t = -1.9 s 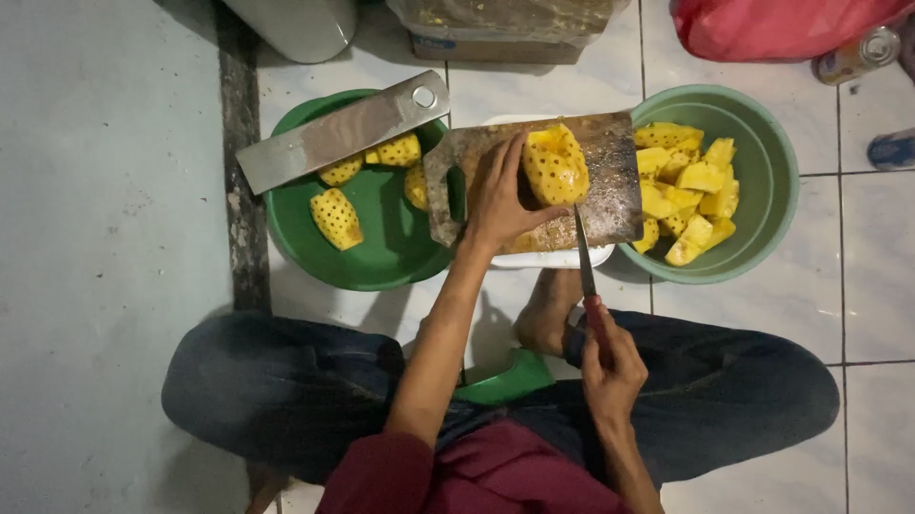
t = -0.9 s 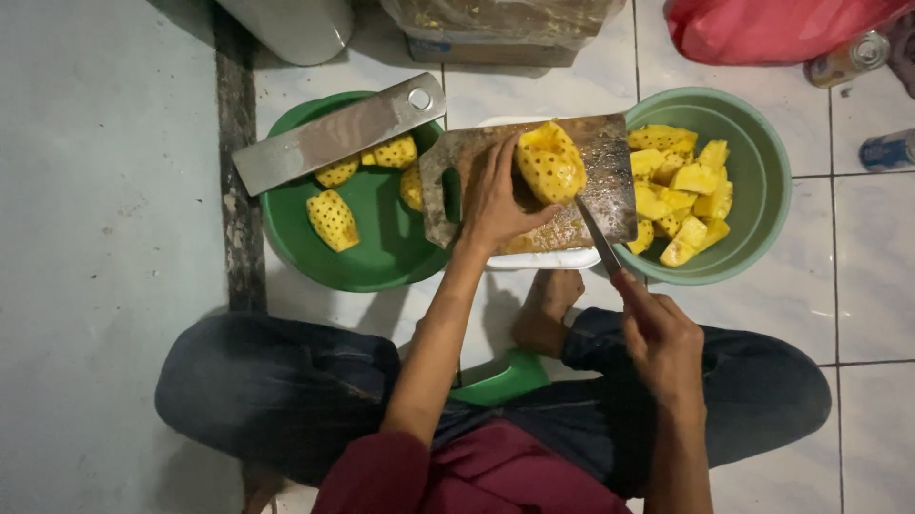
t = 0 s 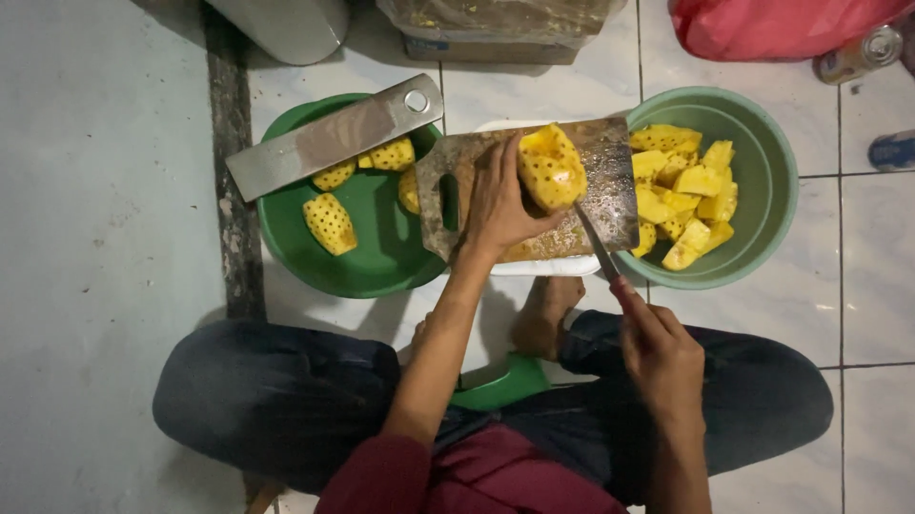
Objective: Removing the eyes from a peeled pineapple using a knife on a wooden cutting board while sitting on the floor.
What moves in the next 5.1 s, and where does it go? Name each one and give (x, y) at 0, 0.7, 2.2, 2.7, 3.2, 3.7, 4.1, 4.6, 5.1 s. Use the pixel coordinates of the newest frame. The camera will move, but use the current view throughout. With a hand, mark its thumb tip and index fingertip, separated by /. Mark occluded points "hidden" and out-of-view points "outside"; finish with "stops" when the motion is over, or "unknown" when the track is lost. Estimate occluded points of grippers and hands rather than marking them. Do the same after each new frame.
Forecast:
peeled pineapple: (552, 168) (552, 188) (558, 180) stops
red-handled knife: (613, 277) (611, 294) (610, 280) (630, 276) (620, 253) (628, 274) (597, 251) (605, 255) (607, 261)
left hand: (566, 211)/(516, 132) (567, 233)/(525, 146) (569, 227)/(532, 142) (564, 225)/(525, 143) (567, 222)/(522, 144) (566, 223)/(527, 141) stops
right hand: (628, 323)/(626, 281) (631, 349)/(630, 306) (615, 313)/(616, 286) (657, 321)/(644, 282) (643, 286)/(629, 253) (649, 315)/(645, 291) (607, 291)/(610, 271) (613, 292)/(619, 268) (607, 302)/(620, 279)

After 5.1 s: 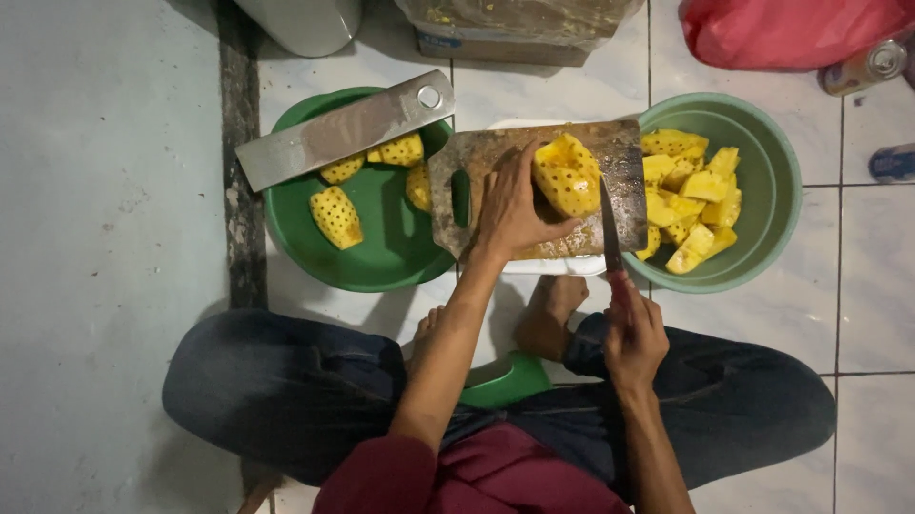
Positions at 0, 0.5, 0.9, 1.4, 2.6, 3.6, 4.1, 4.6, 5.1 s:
red-handled knife: (613, 264) (615, 269) (619, 262) (609, 272) (632, 216) (587, 215) (626, 217) (619, 227) (622, 214)
right hand: (612, 305)/(626, 282) (617, 305)/(625, 280) (625, 303)/(630, 274) (603, 310)/(621, 281) (651, 250)/(641, 219) (595, 265)/(595, 220) (629, 263)/(622, 216) (626, 275)/(618, 226) (642, 257)/(619, 208)

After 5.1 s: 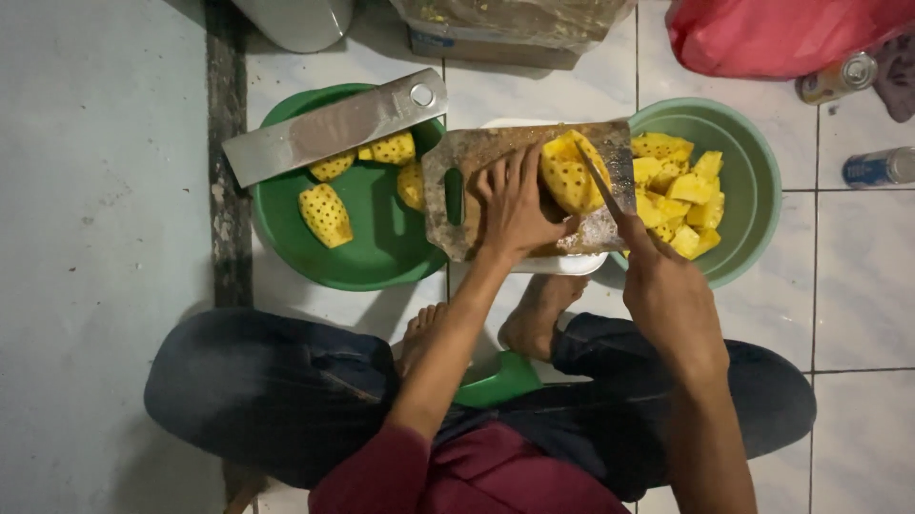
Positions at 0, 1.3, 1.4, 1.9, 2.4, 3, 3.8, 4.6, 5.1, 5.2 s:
peeled pineapple: (575, 173) (567, 176) (560, 183) (547, 197) (545, 198) (545, 197) (545, 202) (549, 198) stops
red-handled knife: (618, 214) (584, 231) (580, 237) (585, 253) (572, 229) (574, 245) (562, 271) stops
left hand: (567, 223)/(544, 138) (562, 231)/(542, 133) (559, 234)/(537, 140) (550, 244)/(528, 158) (541, 244)/(531, 161) (548, 245)/(526, 163) (548, 249)/(525, 168) (551, 245)/(530, 163) (545, 249)/(524, 167) (548, 253)/(529, 171)
right hand: (637, 257)/(615, 208) (600, 278)/(582, 233) (599, 289)/(585, 243) (599, 307)/(589, 256) (583, 275)/(576, 224) (581, 315)/(580, 249) (561, 324)/(571, 272) (552, 309)/(576, 266) (557, 307)/(570, 285) (562, 309)/(572, 285)

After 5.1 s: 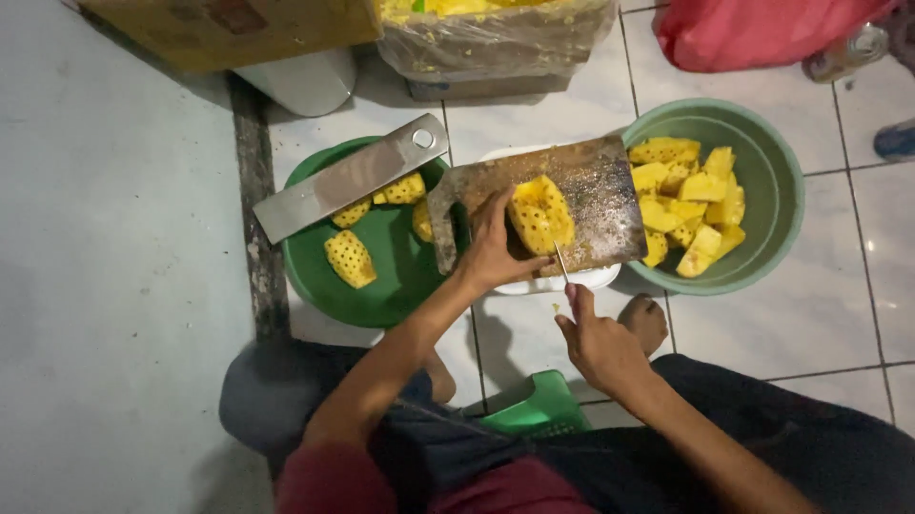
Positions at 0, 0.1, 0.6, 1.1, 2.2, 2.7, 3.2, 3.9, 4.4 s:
red-handled knife: (568, 283) (569, 285) (576, 311) (617, 304) (583, 299) (566, 257) (559, 242) (608, 335) (585, 300)
right hand: (562, 320)/(574, 297) (567, 322)/(576, 297) (581, 355)/(588, 314) (618, 372)/(629, 312) (593, 353)/(598, 302) (578, 299)/(584, 258) (571, 286)/(567, 238) (621, 395)/(624, 337) (596, 356)/(597, 302)

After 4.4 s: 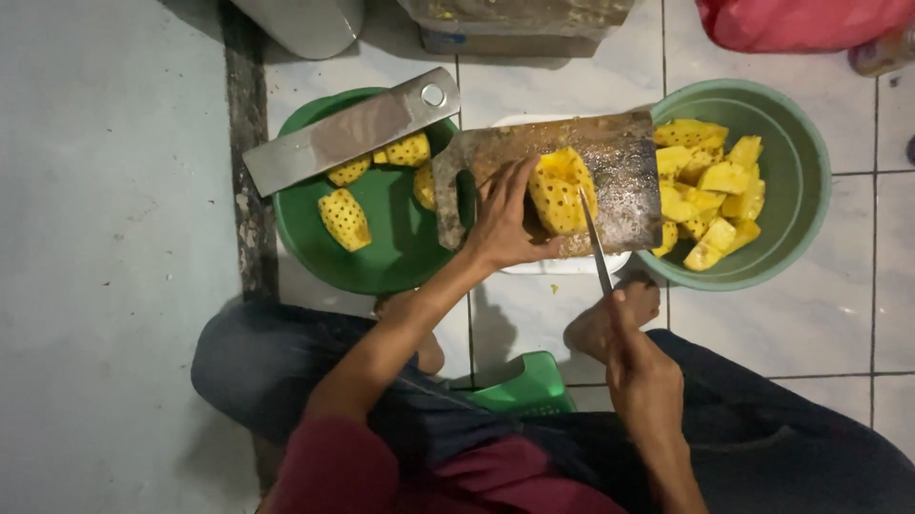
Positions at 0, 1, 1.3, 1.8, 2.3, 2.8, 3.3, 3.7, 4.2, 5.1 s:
red-handled knife: (606, 288) (590, 256) (584, 268) (602, 289) (584, 209) (594, 284) (620, 336) (615, 324) (609, 306) (576, 238)
right hand: (611, 347)/(620, 292) (588, 305)/(594, 255) (578, 306)/(590, 271) (606, 343)/(610, 293) (593, 254)/(585, 206) (598, 334)/(602, 287) (616, 395)/(632, 346) (616, 378)/(624, 328) (611, 359)/(618, 308) (582, 290)/(576, 236)

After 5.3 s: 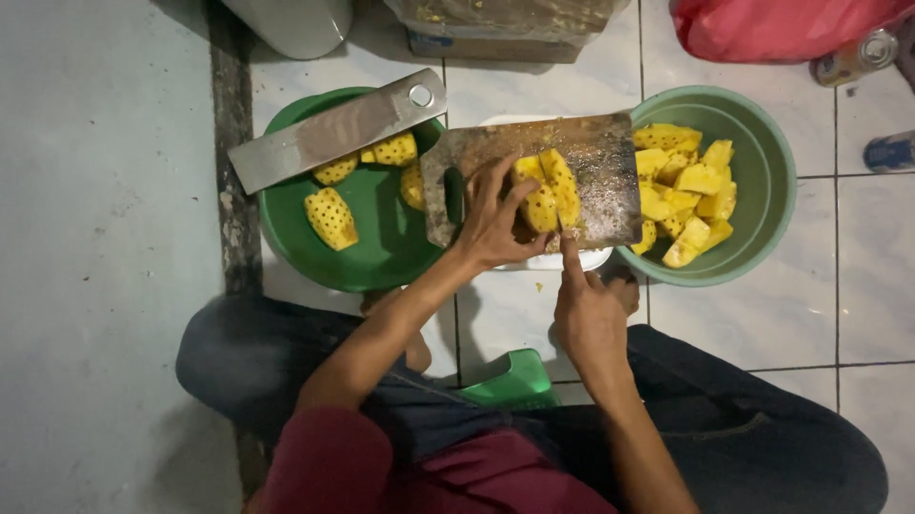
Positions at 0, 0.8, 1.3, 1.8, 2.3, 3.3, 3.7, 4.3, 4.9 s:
red-handled knife: (565, 234) (567, 274) (599, 348) (583, 306) (567, 235) (595, 296) (582, 284) (579, 278) (593, 316)
left hand: (549, 235)/(540, 180) (544, 243)/(552, 204) (540, 241)/(546, 197) stops
right hand: (570, 287)/(562, 237) (571, 331)/(575, 277) (596, 407)/(603, 359) (587, 370)/(590, 311) (572, 284)/(570, 233) (597, 356)/(602, 300) (593, 354)/(585, 285) (592, 351)/(589, 278) (596, 374)/(600, 324)

